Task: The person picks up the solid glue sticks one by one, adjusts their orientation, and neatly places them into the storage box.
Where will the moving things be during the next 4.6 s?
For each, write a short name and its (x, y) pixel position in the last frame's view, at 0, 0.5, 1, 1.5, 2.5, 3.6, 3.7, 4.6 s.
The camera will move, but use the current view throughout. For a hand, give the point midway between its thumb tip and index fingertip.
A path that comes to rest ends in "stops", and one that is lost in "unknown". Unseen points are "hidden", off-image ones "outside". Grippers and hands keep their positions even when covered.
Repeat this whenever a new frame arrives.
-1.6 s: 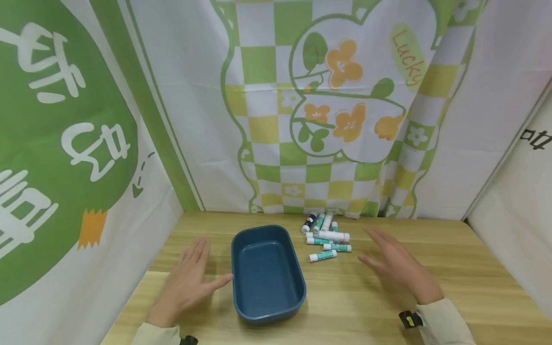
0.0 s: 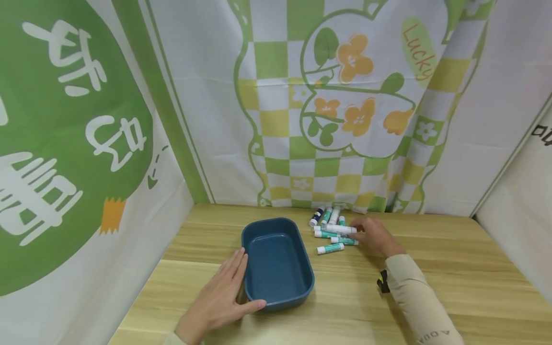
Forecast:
white glue stick: (342, 229) (336, 224) (320, 217) (293, 221) (272, 237) stops
right hand: (339, 232) (335, 224) (321, 219) (296, 222) (275, 234) (273, 231) (273, 231) (289, 222)

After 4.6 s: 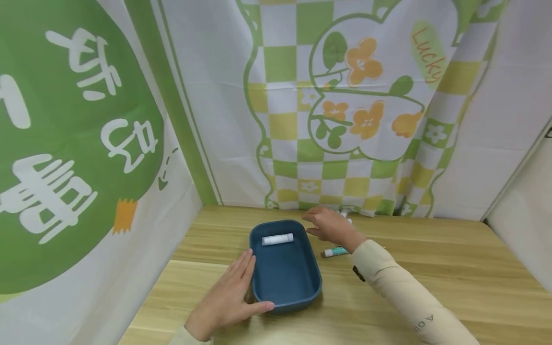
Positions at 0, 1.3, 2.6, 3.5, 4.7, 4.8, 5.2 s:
green and white glue stick: (336, 252) (338, 252) (330, 238) (299, 230) (279, 243) stops
right hand: (297, 225) (337, 248) (330, 240) (302, 231) (282, 241) stops

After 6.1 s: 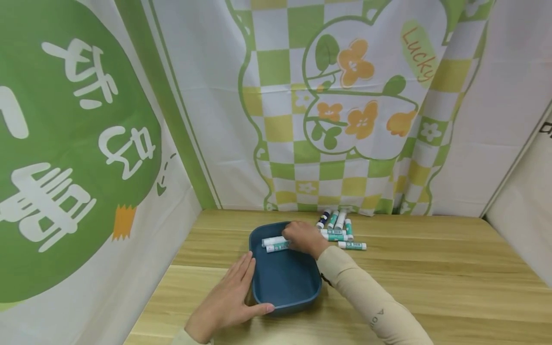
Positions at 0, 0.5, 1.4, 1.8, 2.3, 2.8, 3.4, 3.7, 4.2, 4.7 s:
green and white glue stick: (352, 245) (352, 245) (352, 245) (352, 245) (353, 246) (349, 245) (342, 235) (333, 232) (311, 233) (290, 238)
right hand: (282, 242) (288, 234) (339, 238) (352, 241) (357, 247) (352, 248) (344, 237) (335, 235) (314, 235) (295, 239)

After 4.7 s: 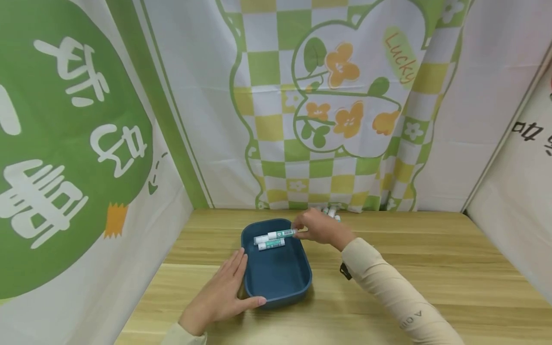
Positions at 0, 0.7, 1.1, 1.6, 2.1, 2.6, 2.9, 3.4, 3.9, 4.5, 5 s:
green and white glue stick: (281, 234) (274, 247) stops
right hand: (286, 235) (276, 244) (276, 245) (277, 245) (277, 245) (276, 232) (287, 225) (314, 228) (323, 233) (323, 235) (320, 236)

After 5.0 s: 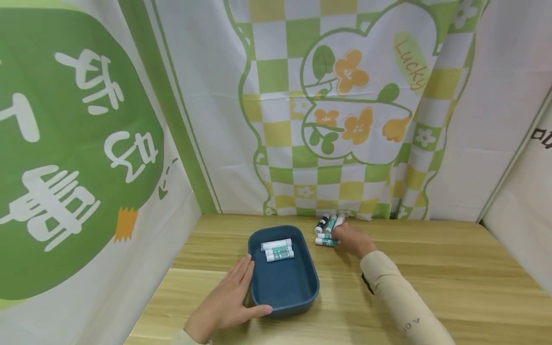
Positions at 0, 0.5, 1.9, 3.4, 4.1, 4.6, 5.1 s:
green and white glue stick: (327, 242) (323, 237) (286, 244) (280, 262) stops
right hand: (328, 244) (323, 239) (284, 245) (283, 259) (287, 241) (304, 234) (324, 238)

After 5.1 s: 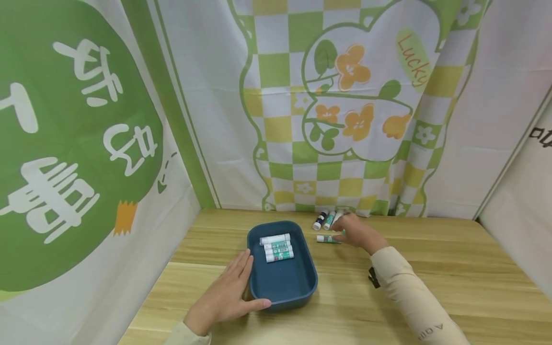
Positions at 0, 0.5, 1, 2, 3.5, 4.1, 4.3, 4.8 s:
green and white glue stick: (329, 239) (329, 239) (328, 237) (327, 234) (306, 226) (287, 246) (283, 254) (280, 258)
right hand: (322, 233) (333, 239) (332, 240) (328, 234) (308, 225) (290, 242) (284, 248) (280, 252)

